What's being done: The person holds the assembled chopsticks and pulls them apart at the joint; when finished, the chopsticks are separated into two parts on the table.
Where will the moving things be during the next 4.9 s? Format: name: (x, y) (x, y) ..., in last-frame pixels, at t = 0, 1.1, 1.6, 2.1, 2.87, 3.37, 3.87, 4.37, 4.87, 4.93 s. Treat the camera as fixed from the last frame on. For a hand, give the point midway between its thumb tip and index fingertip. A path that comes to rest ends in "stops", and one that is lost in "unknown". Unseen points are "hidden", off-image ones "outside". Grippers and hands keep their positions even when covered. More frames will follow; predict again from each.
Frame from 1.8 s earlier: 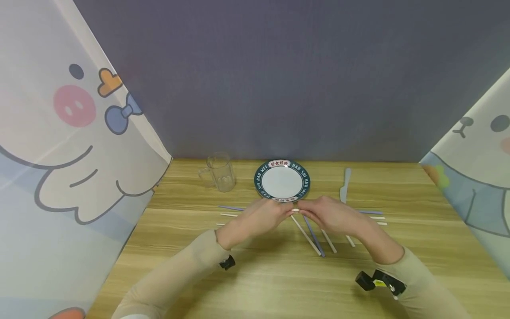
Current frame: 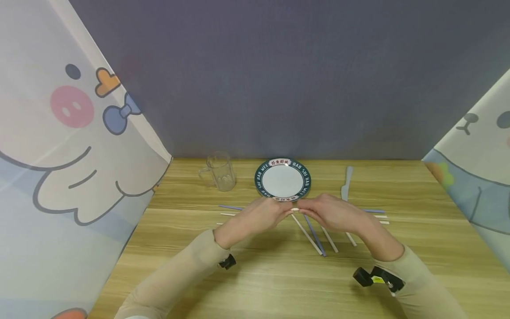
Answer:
white chopstick tip half: (292, 209) (291, 209) (290, 209) (288, 212) (290, 215) (266, 217) (245, 219) (238, 230) stops
white chopstick handle half: (297, 209) (295, 210) (295, 209) (293, 212) (295, 214) (346, 190) (359, 209) (367, 225) (368, 231) (368, 231)
right hand: (306, 218) (303, 218) (304, 218) (301, 220) (303, 224) (348, 203) (364, 215) (373, 230) (374, 237) (374, 237)

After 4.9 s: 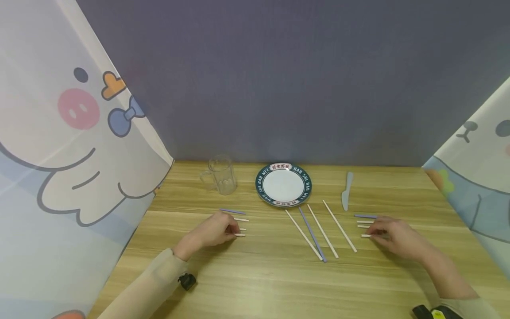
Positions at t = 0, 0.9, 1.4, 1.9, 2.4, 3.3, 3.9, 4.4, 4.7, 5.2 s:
white chopstick tip half: (238, 236) hidden hidden hidden (228, 236) stops
white chopstick tip half: (295, 222) (295, 222) (295, 222) (296, 229) (285, 228) (288, 226) (289, 220) (291, 217) (293, 217) (267, 208)
white chopstick handle half: (313, 247) (313, 247) (313, 247) (304, 237) (299, 231) (293, 225) (293, 221) (296, 217) (297, 217) (339, 192)
left hand: (234, 241) (253, 231) (294, 227) (297, 231) (286, 236) (290, 236) (288, 230) (291, 228) (293, 227) (267, 217)
right hand: (374, 242) (361, 233) (316, 236) (307, 243) (302, 240) (298, 239) (296, 231) (300, 228) (303, 228) (342, 205)

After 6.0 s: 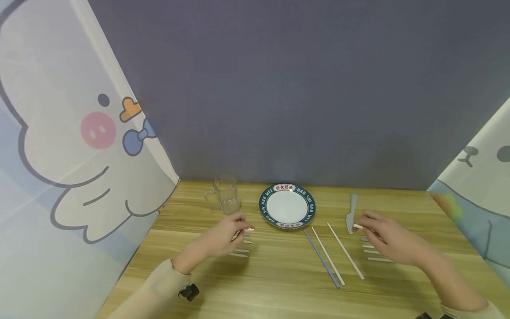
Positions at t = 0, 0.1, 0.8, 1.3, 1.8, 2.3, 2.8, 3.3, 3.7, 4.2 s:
white chopstick tip half: (249, 229) (245, 232) (236, 240) (237, 256) (236, 261) (236, 261) (241, 260) stops
white chopstick handle half: (359, 227) (363, 226) (377, 242) (376, 253) (374, 262) (376, 265) (391, 263) stops
blue chopstick handle half: (330, 274) (330, 274) (330, 274) (330, 274) (330, 274) (330, 274) (330, 274) (330, 274) (330, 274) (324, 264)
left hand: (247, 234) (242, 236) (232, 247) (230, 263) (229, 268) (231, 268) (252, 254) (293, 246) (307, 245) (316, 251)
right hand: (361, 234) (366, 232) (386, 252) (386, 265) (384, 274) (384, 276) (375, 262) (347, 247) (326, 257) (325, 266)

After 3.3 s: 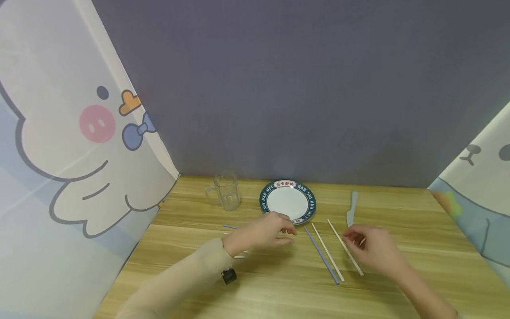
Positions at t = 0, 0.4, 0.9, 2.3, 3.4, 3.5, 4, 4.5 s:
blue chopstick tip half: (313, 241) (313, 241) (314, 243) (292, 223) (292, 227) (292, 227) (295, 225) (295, 220)
blue chopstick handle half: (330, 269) (330, 269) (325, 261) (314, 226) (310, 228) (310, 229) (312, 225) (318, 220)
left hand: (294, 242) (307, 242) (316, 248) (297, 229) (294, 231) (294, 232) (301, 230) (297, 227)
right hand: (348, 244) (326, 255) (325, 263) (314, 232) (310, 232) (311, 233) (309, 231) (319, 225)

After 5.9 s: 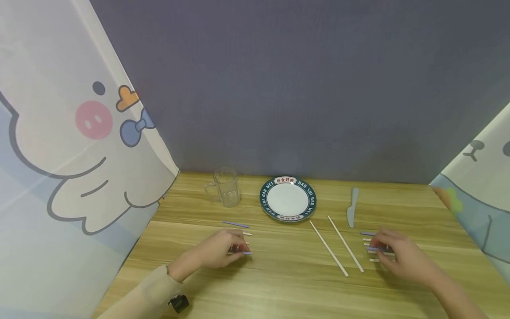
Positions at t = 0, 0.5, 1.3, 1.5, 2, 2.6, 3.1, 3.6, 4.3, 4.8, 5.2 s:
blue chopstick handle half: (378, 250) (382, 259) (378, 266) (378, 266) (377, 267) (379, 274) stops
white chopstick: (328, 248) (328, 248) (328, 248) (328, 248) (328, 248) (328, 248) (328, 248) (324, 251) (318, 233) (307, 224) (303, 222)
left hand: (244, 261) (239, 270) (239, 270) (238, 269) (240, 267) (294, 243) (319, 239) (321, 245) (311, 233) (300, 227) (300, 228)
right hand: (379, 257) (384, 267) (379, 274) (379, 275) (379, 270) (347, 249) (334, 258) (333, 262) (327, 239) (312, 230) (304, 228)

